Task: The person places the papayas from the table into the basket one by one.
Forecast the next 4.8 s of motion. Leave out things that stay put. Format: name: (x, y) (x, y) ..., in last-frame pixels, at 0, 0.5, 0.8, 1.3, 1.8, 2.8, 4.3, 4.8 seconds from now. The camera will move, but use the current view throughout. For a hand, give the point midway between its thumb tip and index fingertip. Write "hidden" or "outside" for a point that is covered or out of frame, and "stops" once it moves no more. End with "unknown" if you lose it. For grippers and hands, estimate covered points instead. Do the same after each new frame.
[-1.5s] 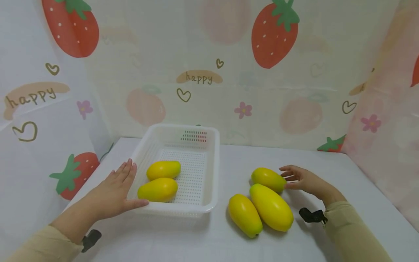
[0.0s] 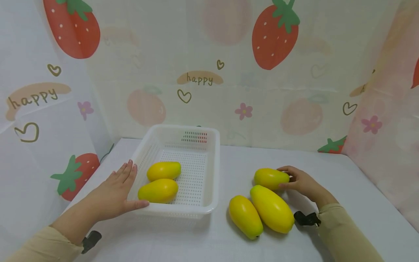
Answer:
small yellow papaya: (272, 178) (276, 177) (277, 173) (277, 165) (273, 153) (250, 142) (198, 155) (189, 166)
right hand: (270, 174) (274, 171) (275, 168) (275, 160) (273, 150) (252, 139) (202, 148) (193, 159)

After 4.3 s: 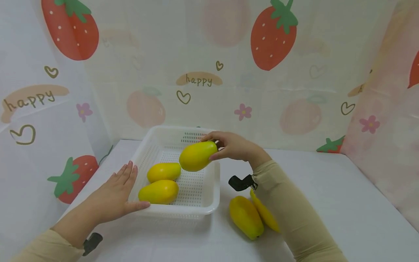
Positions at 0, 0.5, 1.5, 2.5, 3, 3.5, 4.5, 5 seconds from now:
small yellow papaya: (198, 156) (189, 168) (186, 179) (185, 184) (182, 186) (179, 189) (186, 194) (186, 194)
right hand: (202, 149) (193, 160) (189, 169) (186, 172) (185, 174) (185, 176) (185, 167) (193, 157)

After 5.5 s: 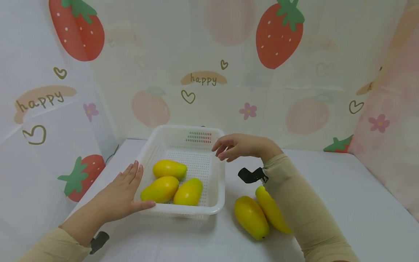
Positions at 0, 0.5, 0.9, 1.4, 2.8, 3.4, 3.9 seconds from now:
right hand: (213, 154) (238, 157) (255, 162) (268, 171) (274, 194) stops

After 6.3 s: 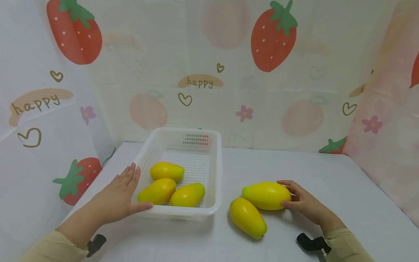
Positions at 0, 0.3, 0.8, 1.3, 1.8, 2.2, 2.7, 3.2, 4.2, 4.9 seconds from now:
large yellow papaya: (267, 196) (267, 196) (266, 196) (265, 196) (265, 196) (266, 194) (271, 189) (274, 178) (264, 155) (238, 142)
right hand: (270, 188) (270, 188) (268, 188) (268, 188) (267, 189) (269, 188) (273, 182) (277, 173) (269, 153) (244, 141)

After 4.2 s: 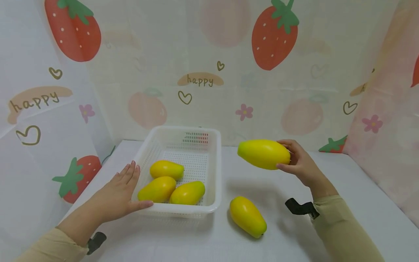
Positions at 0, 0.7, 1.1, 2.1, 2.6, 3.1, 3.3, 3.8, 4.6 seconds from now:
large yellow papaya: (264, 154) (238, 141) (222, 136) (188, 131) (183, 137) (181, 139) (181, 142) (180, 148) (176, 157)
right hand: (269, 152) (244, 140) (229, 135) (196, 130) (190, 135) (187, 136) (187, 139) (185, 143) (185, 151)

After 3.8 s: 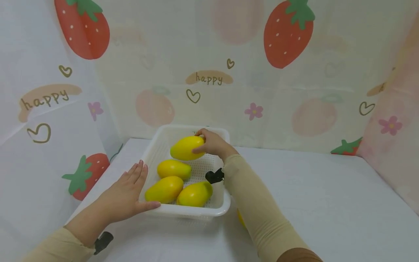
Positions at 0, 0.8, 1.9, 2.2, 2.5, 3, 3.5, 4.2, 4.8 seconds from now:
large yellow papaya: (188, 148) (184, 157) (193, 155) stops
medium yellow papaya: (241, 218) (241, 218) (241, 218) (241, 218) (241, 218) (241, 218) (241, 218) (241, 218) (262, 222)
right hand: (193, 143) (192, 151) (194, 145) (198, 139) (207, 137) (231, 141) (251, 158) (259, 190) (253, 206)

